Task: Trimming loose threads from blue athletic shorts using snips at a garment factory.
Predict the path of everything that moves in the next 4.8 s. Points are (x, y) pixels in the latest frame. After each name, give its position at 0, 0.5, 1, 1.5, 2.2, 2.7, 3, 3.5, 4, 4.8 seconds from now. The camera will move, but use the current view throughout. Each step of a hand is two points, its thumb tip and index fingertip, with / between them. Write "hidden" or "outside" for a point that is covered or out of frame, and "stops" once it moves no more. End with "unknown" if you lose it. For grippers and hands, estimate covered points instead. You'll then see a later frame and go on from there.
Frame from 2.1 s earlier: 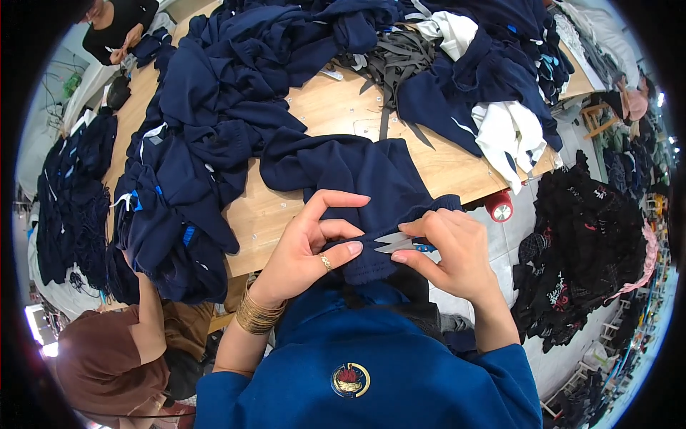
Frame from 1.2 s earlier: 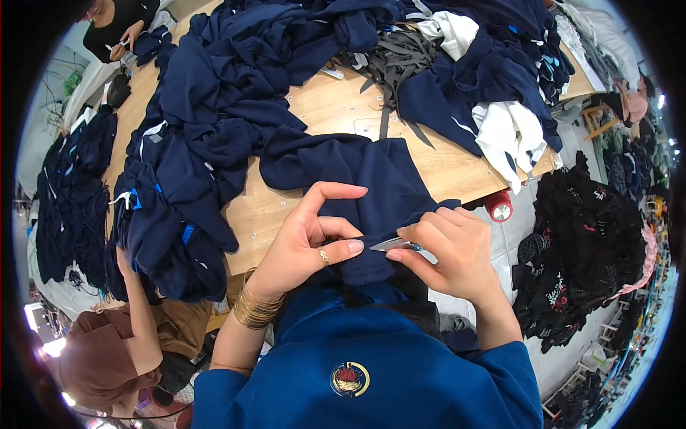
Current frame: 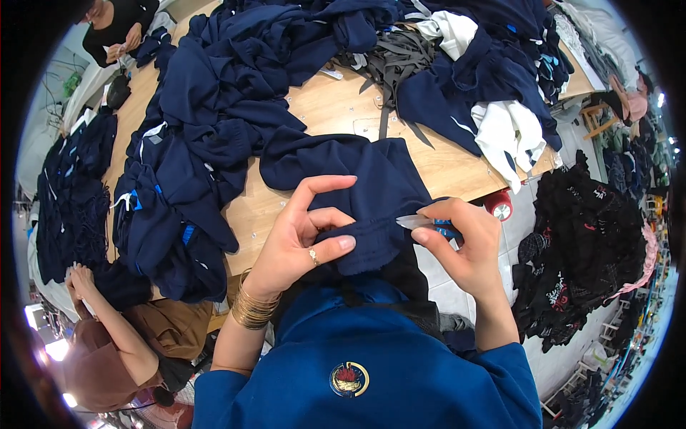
blue-handled thread snips: (427, 224) (405, 249) (396, 250) (395, 249) (418, 236) (418, 245) (448, 222) (438, 230) (384, 236) (375, 239)
navy athletic shorts: (362, 195) (359, 196) (358, 197) (359, 197) (359, 196) (341, 181) (345, 190) (344, 189) (335, 190) (333, 202)
left hand: (356, 249)/(349, 181) (356, 247)/(342, 175) (357, 241)/(345, 175) (360, 238)/(348, 176) (356, 238)/(346, 178) (292, 211)/(295, 185) (304, 234)/(291, 227) (303, 232)/(294, 222) (331, 234)/(352, 225) (315, 225)/(312, 203)
right hand: (411, 233)/(427, 222) (397, 261)/(411, 237) (392, 262)/(404, 238) (392, 258)/(405, 241) (396, 256)/(411, 227) (422, 222)/(419, 208) (429, 210)/(441, 203) (424, 219)/(427, 206) (376, 234)/(367, 211) (360, 255)/(375, 229)

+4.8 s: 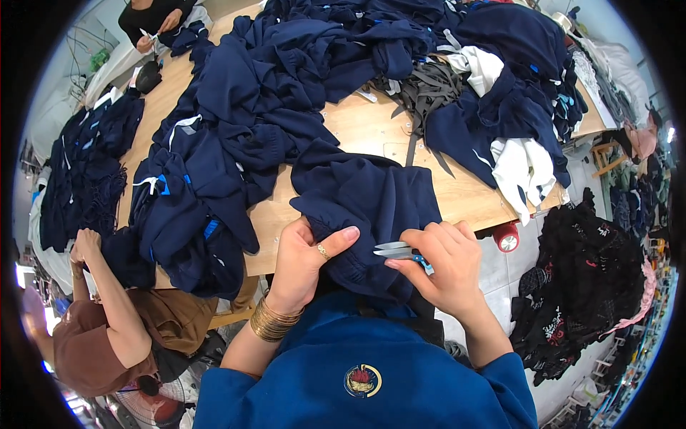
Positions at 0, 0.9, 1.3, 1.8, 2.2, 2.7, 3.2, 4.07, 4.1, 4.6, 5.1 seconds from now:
blue-handled thread snips: (405, 252) (428, 237) (398, 289) (401, 275) (426, 264) (414, 254) (407, 258) (398, 246) (389, 248) (362, 242) (495, 155)
navy athletic shorts: (370, 214) (363, 214) (368, 206) (368, 203) (368, 203) (365, 203) (365, 204) (357, 185) (359, 182) (373, 188) (344, 175)
left hand: (352, 233)/(348, 213) (347, 220)/(346, 206) (347, 216)/(349, 199) (354, 226)/(347, 196) (380, 253)/(358, 197) (379, 247)/(353, 194) (379, 249)/(351, 194) (313, 196)/(311, 188) (313, 203)/(311, 191) (304, 200)/(289, 169) (230, 181)/(236, 155)
right hand: (389, 265)/(406, 243) (408, 245)/(424, 228) (370, 271)/(382, 266) (381, 266)/(390, 255) (395, 265)/(404, 257) (403, 264)/(419, 249) (398, 267)/(415, 253) (387, 240)/(399, 232) (381, 244)/(391, 232) (368, 238)/(371, 221) (498, 159)/(509, 136)

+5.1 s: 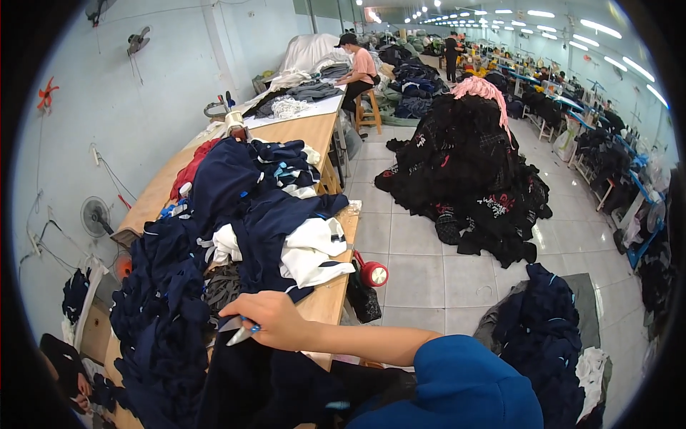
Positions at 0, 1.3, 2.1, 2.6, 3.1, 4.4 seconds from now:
blue-handled thread snips: (242, 327) (302, 361) (307, 308) (297, 328) (326, 346) (278, 303)
navy athletic shorts: (268, 386) (291, 390) (125, 417) hidden hidden hidden
navy athletic shorts with white trim and gray logo: hidden hidden outside outside (184, 412) (233, 389)
left hand: outside (306, 425)/(267, 408) unknown
right hand: (249, 322)/(230, 315) (300, 363)/(293, 361) (296, 317)/(301, 313) (286, 337)/(289, 335) (319, 353)/(318, 351) (269, 309)/(265, 302)

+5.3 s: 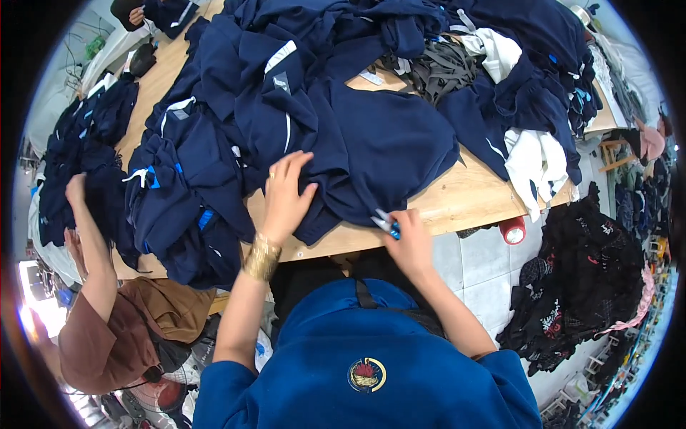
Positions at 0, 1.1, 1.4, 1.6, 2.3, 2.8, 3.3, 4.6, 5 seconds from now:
blue-handled thread snips: (388, 225) (451, 225) (452, 227) (472, 223) (475, 224) (466, 229) (448, 235) (412, 245) (473, 221)
navy athletic shorts with white trim and gray logo: (348, 150) (384, 162) (372, 169) (361, 169) (412, 180) (424, 175) (396, 170) (398, 172) (406, 172)
left hand: (311, 180)/(311, 162) (314, 222)/(308, 206) (311, 222)/(306, 199) (308, 217)/(308, 200) (260, 180)/(283, 174) (277, 190)/(296, 174) (384, 244)/(399, 245) (381, 233)/(364, 218) (374, 229)/(359, 215)
right hand: (387, 232)/(393, 213) (439, 228)/(447, 207) (447, 231)/(456, 208) (453, 226)/(456, 222) (455, 227)/(448, 217) (464, 210)/(464, 219) (446, 211)/(450, 230) (401, 248)/(413, 235) (457, 218)/(456, 210)

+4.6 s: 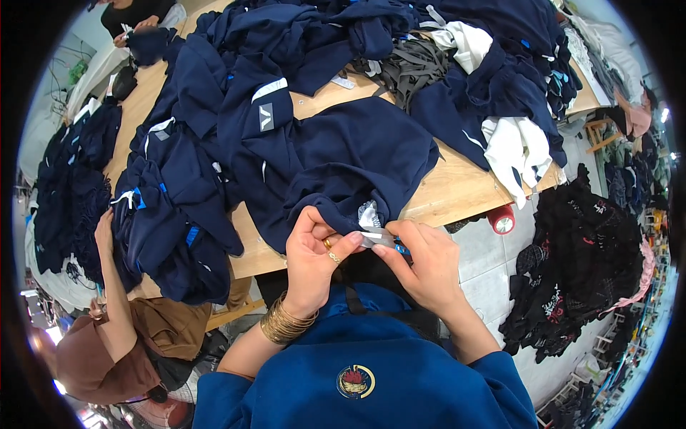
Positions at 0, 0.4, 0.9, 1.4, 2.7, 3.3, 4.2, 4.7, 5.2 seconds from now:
blue-handled thread snips: (390, 242) (450, 212) (450, 213) (489, 192) (447, 184) (443, 187) (472, 202) (362, 218) (366, 204)
navy athletic shorts with white trim and gray logo: (338, 166) (340, 165) (349, 168) (353, 167) (344, 182) (347, 181) (361, 192) (341, 194) (332, 196)
left hand: (357, 233)/(339, 220) (350, 230)/(335, 217) (357, 255)/(358, 256) (315, 202)/(309, 197) (339, 229)/(342, 211) (350, 231)/(356, 229) (280, 169)/(294, 160) (272, 239)/(282, 235) (277, 243)/(288, 233)
right hand: (379, 247)/(391, 233) (433, 211)/(433, 203) (429, 211)/(439, 216) (469, 192)/(474, 185) (420, 187)/(416, 190) (417, 194)/(413, 194) (448, 203)/(443, 202) (351, 223)/(350, 218) (348, 209)/(348, 206)

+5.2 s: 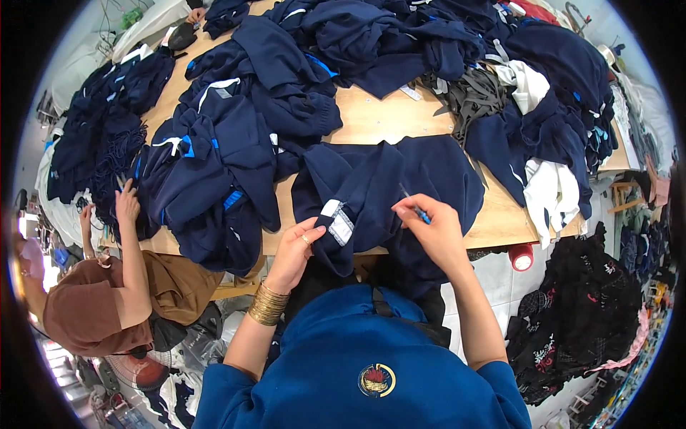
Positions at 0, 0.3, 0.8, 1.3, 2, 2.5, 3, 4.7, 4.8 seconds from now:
blue-handled thread snips: (418, 210) (394, 228) (380, 234) (378, 234) (376, 233) (409, 227) (449, 252) (493, 261) (504, 257)
navy athletic shorts with white trim and gray logo: (386, 195) (390, 192) (389, 192) (388, 191) (390, 191) (389, 191) (387, 194) (394, 201) (400, 204)
left hand: (322, 228)/(334, 221) (331, 228)/(345, 221) (344, 229)/(357, 231) (344, 229)/(359, 232) (346, 232)/(360, 231) (321, 231)/(338, 218) (307, 243)/(315, 245) (269, 228)/(277, 214) (285, 213)/(291, 199)
right hand: (401, 210)/(400, 208) (371, 233)/(376, 212) (375, 243)/(384, 227) (373, 242)/(382, 227) (374, 241)/(383, 226) (407, 228)/(399, 214) (449, 235)/(445, 216) (483, 264)/(489, 258) (491, 257)/(497, 252)

